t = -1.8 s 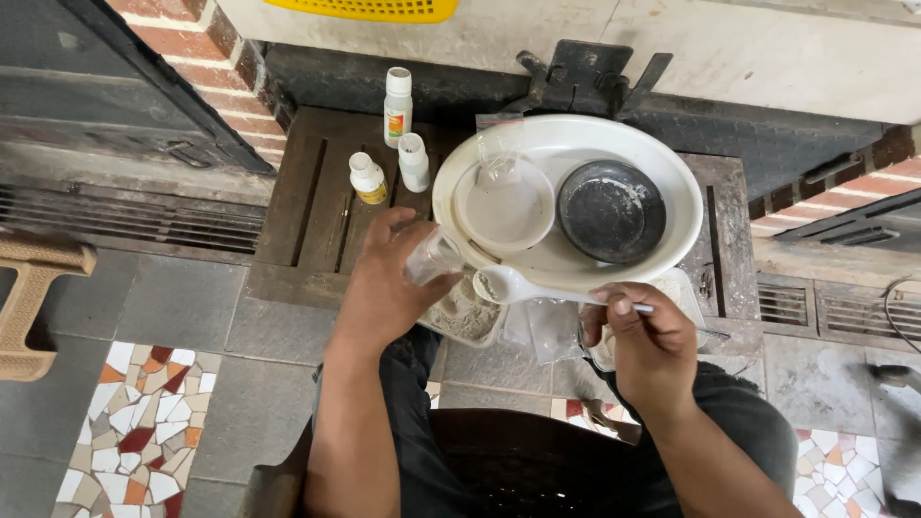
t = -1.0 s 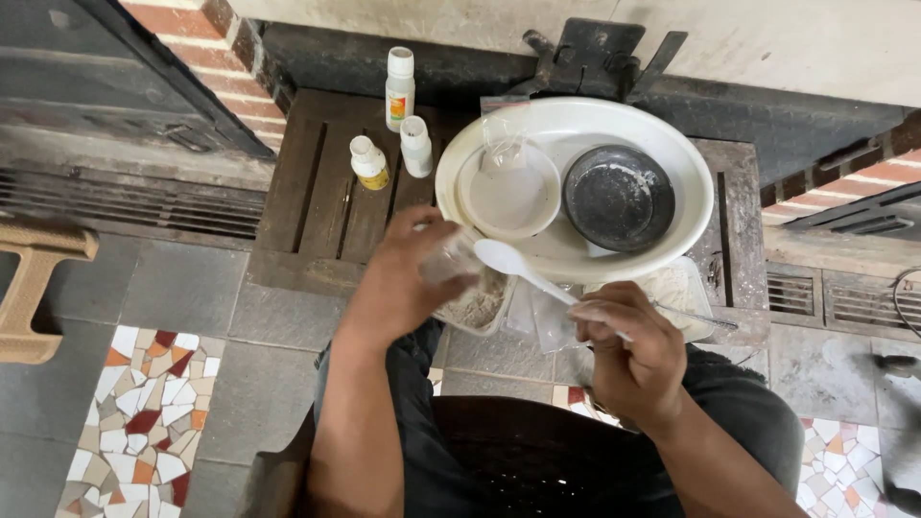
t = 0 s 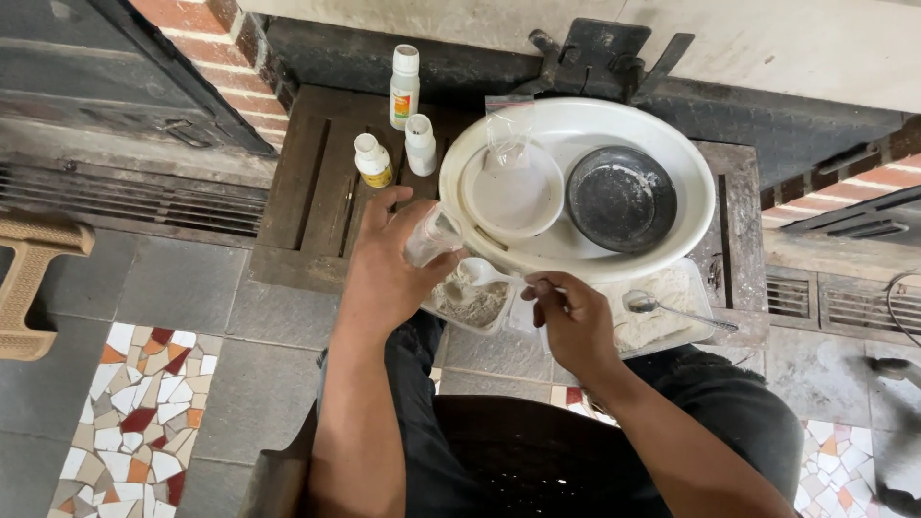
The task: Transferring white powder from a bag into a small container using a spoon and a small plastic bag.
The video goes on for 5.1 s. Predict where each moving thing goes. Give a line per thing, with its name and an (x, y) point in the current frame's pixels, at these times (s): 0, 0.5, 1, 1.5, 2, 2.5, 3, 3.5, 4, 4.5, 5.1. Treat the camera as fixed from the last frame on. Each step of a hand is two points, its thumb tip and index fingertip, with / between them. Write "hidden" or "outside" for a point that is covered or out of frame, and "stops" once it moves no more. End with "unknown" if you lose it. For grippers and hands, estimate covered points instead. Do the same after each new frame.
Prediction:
white plastic spoon: (515, 281) (564, 273) (562, 281) (509, 286) (512, 284) (551, 271) (537, 278) (464, 282) (452, 288) (461, 275) (479, 278)
small clear plastic bag: (432, 239) (463, 257) (446, 252) (447, 253) (444, 251) (456, 256) (416, 225) (406, 215) (408, 217) (412, 220) (415, 221)
left hand: (452, 252)/(436, 207) (483, 281)/(474, 227) (467, 272)/(452, 221) (466, 275)/(456, 222) (459, 270)/(451, 220) (473, 280)/(465, 227) (437, 240)/(412, 198) (432, 226)/(397, 186) (430, 228)/(396, 185) (434, 227)/(402, 187) (434, 230)/(405, 189)
right hand: (544, 285)/(527, 282) (627, 277)/(599, 272) (595, 306)/(580, 301) (513, 295)/(512, 293) (524, 290)/(516, 289) (596, 281)/(575, 278) (569, 303)/(557, 302) (471, 301)/(466, 298) (461, 305)/(462, 308) (463, 292)/(464, 288) (485, 295)/(481, 290)

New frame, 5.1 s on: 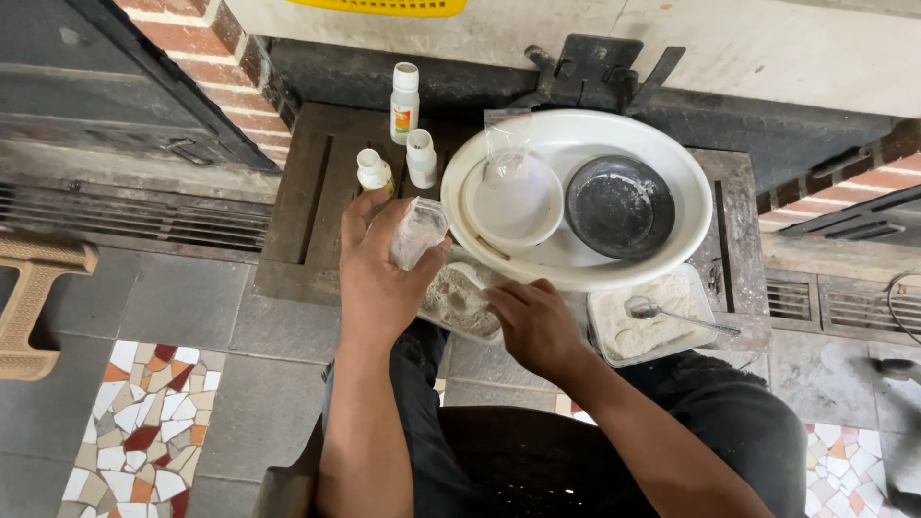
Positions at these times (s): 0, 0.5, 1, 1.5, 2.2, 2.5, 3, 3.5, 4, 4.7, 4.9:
white plastic spoon: (482, 288) (493, 303) (502, 311) (497, 298) (487, 305) (489, 300) (501, 291) (503, 290) (520, 277) (512, 301) (538, 283)
small clear plastic bag: (419, 233) (426, 237) (437, 247) (431, 256) (436, 253) (436, 261) (431, 257) (428, 257) (419, 255) (459, 282) (432, 266)
left hand: (438, 242)/(409, 203) (443, 251)/(422, 206) (461, 259)/(431, 210) (457, 264)/(422, 228) (466, 264)/(429, 226) (458, 271)/(433, 231) (455, 271)/(418, 232) (455, 269)/(421, 232) (443, 268)/(409, 232) (487, 298)/(471, 248) (459, 281)/(435, 241)
right hand: (488, 305)/(484, 300) (504, 328)/(495, 319) (518, 331)/(511, 321) (514, 314)/(506, 306) (502, 314)/(495, 309) (503, 321)/(494, 311) (516, 306)/(509, 296) (514, 295)/(509, 292) (547, 282)/(531, 279) (532, 319)/(525, 313) (573, 307)/(556, 304)

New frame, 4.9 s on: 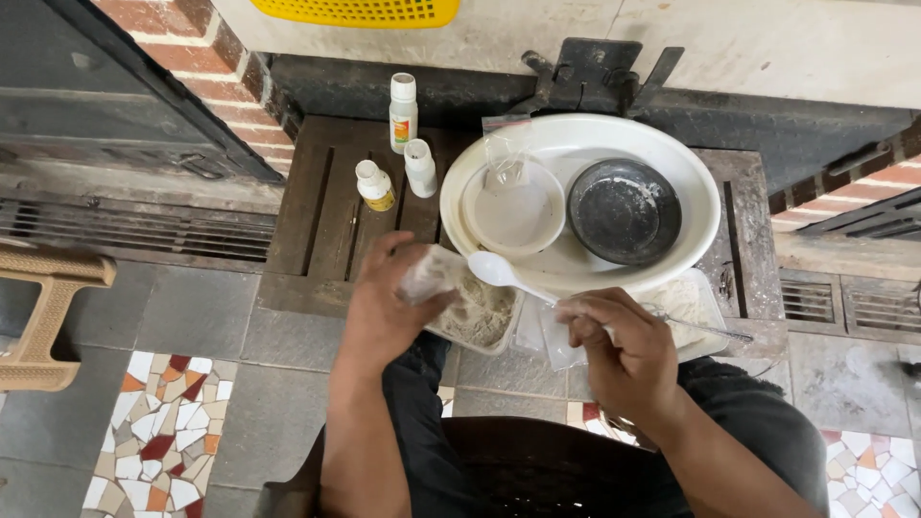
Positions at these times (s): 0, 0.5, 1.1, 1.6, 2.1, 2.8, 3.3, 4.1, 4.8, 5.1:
white plastic spoon: (535, 292) (513, 304) (514, 305) (517, 300) (530, 294) (508, 305) (524, 304) (529, 307) (511, 305) (507, 304)
small clear plastic bag: (429, 276) (431, 275) (432, 277) (432, 278) (447, 288) (439, 283) stops
left hand: (457, 291)/(431, 251) (448, 293)/(432, 251) (450, 294)/(433, 250) (453, 297)/(435, 252) (465, 309)/(451, 265) (453, 301)/(438, 256) (451, 300)/(433, 257) (454, 304)/(434, 260) (452, 306)/(441, 259) (453, 307)/(442, 260)
right hand: (572, 317)/(554, 314) (533, 312)/(524, 308) (524, 318)/(520, 313) (533, 306)/(527, 305) (568, 299)/(548, 299) (514, 323)/(512, 317) (537, 311)/(529, 312) (553, 320)/(542, 319) (523, 318)/(518, 312) (517, 315)/(512, 310)

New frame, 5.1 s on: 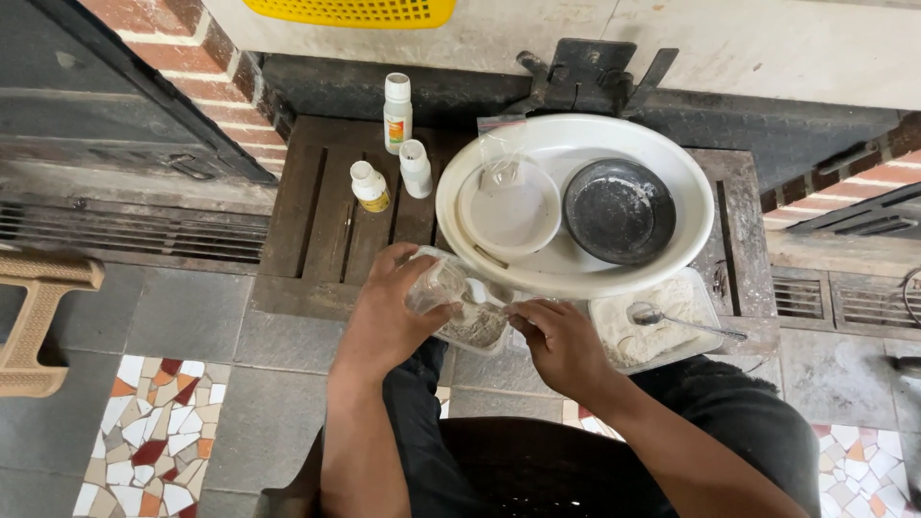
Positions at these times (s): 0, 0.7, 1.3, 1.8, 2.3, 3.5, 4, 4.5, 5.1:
white plastic spoon: (504, 305) (526, 297) (525, 299) (507, 305) (512, 304) (533, 296) (529, 304) (510, 326) (504, 303)
small clear plastic bag: (435, 288) (452, 293) (440, 286) (439, 286) (437, 285) (441, 288) (438, 284) (438, 277) (455, 267)
left hand: (450, 308)/(437, 261) (467, 315)/(453, 268) (457, 307)/(441, 264) (458, 309)/(442, 264) (454, 305)/(441, 263) (460, 309)/(439, 266) (456, 306)/(442, 260) (459, 297)/(445, 249) (478, 284)/(475, 241)
right hand: (514, 315)/(508, 311) (564, 304)/(544, 304) (541, 317)/(533, 308) (521, 325)/(513, 311) (526, 321)/(517, 308) (577, 311)/(559, 300) (564, 328)/(548, 319) (535, 343)/(524, 336) (511, 309)/(511, 307)

